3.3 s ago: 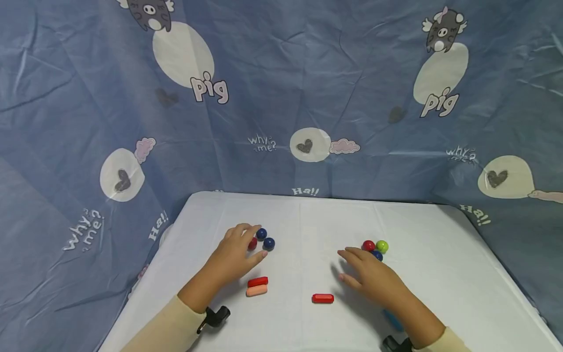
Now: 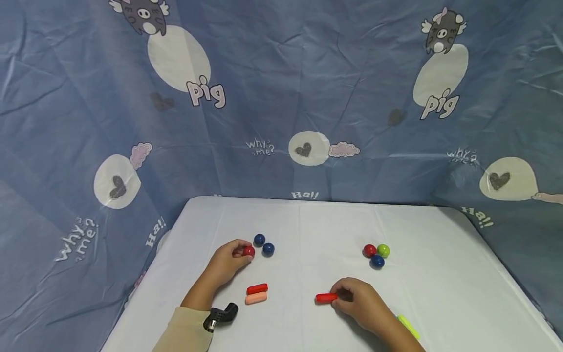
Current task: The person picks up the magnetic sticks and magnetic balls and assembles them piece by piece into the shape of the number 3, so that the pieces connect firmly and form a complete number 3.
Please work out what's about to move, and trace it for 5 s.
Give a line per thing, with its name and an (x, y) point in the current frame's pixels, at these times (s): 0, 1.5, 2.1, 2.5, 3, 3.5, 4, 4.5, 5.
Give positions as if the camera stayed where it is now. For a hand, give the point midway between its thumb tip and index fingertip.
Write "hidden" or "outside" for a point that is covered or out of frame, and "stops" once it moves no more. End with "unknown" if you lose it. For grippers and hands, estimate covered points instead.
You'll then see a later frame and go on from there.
red magnetic ball: (249, 252) (249, 252) (249, 251) (263, 255) (274, 262) (290, 262) (297, 263) stops
red magnetic stick: (326, 298) (317, 263) stops
left hand: (246, 253) (246, 252) (247, 252) (259, 255) (270, 262) (285, 262) (292, 261) (296, 262) (297, 264)
right hand: (325, 300) (316, 266) stops

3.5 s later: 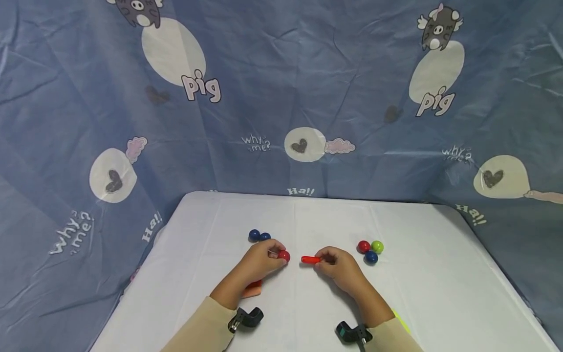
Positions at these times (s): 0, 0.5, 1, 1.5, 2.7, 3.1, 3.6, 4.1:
red magnetic ball: (284, 257) (291, 258) (295, 258) stops
left hand: (280, 257) (287, 257) (291, 258) (291, 260) stops
right hand: (311, 263) (311, 262) (310, 262) (311, 262) (320, 258) (332, 254) (354, 251) (363, 256)

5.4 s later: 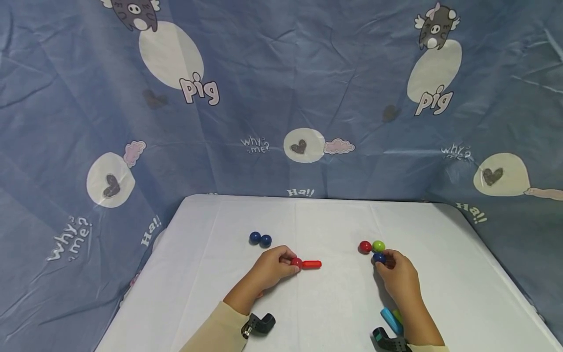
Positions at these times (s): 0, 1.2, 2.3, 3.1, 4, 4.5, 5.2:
dark blue magnetic ball: (378, 259) (358, 259) (338, 264) (329, 263) stops
right hand: (374, 258) (353, 259) (333, 264) (323, 263) (323, 263) (331, 262) (367, 271)

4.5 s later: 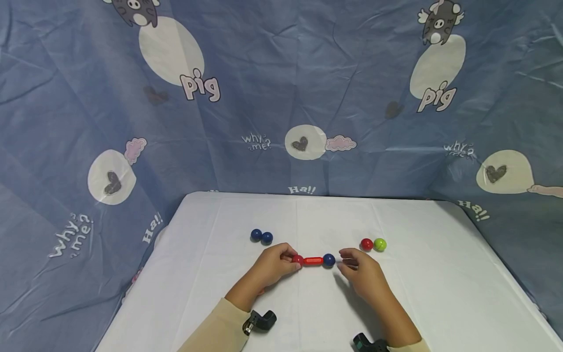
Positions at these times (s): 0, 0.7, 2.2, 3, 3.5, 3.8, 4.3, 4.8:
yellow-green magnetic stick: (407, 320) (407, 320) (403, 318) (404, 319) (394, 297) (382, 283) (361, 264) (345, 252)
right hand: (333, 260) (368, 269) (394, 319) (398, 324) (389, 301) (377, 285) (359, 267) (342, 254)

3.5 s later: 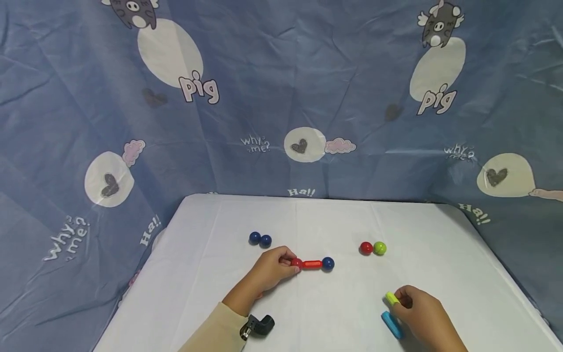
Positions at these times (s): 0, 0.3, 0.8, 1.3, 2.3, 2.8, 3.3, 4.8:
yellow-green magnetic stick: (394, 301) (381, 287) (361, 267) (344, 256) (330, 247) stops
left hand: (293, 265) (293, 265) (293, 265) (293, 265) (293, 265) (293, 265) (293, 265) (319, 260)
right hand: (388, 305) (376, 289) (359, 270) (342, 257) (328, 247) stops

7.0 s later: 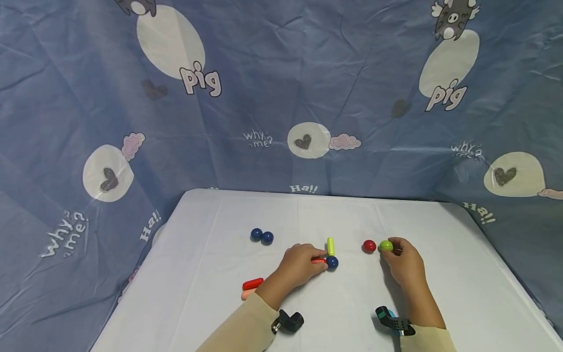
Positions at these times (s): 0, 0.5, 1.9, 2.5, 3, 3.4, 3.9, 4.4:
lime green magnetic ball: (386, 246) (379, 238) (331, 233) stops
right hand: (380, 246) (374, 236) (327, 230) (321, 232) (324, 232) (325, 233) (333, 229) (356, 240)

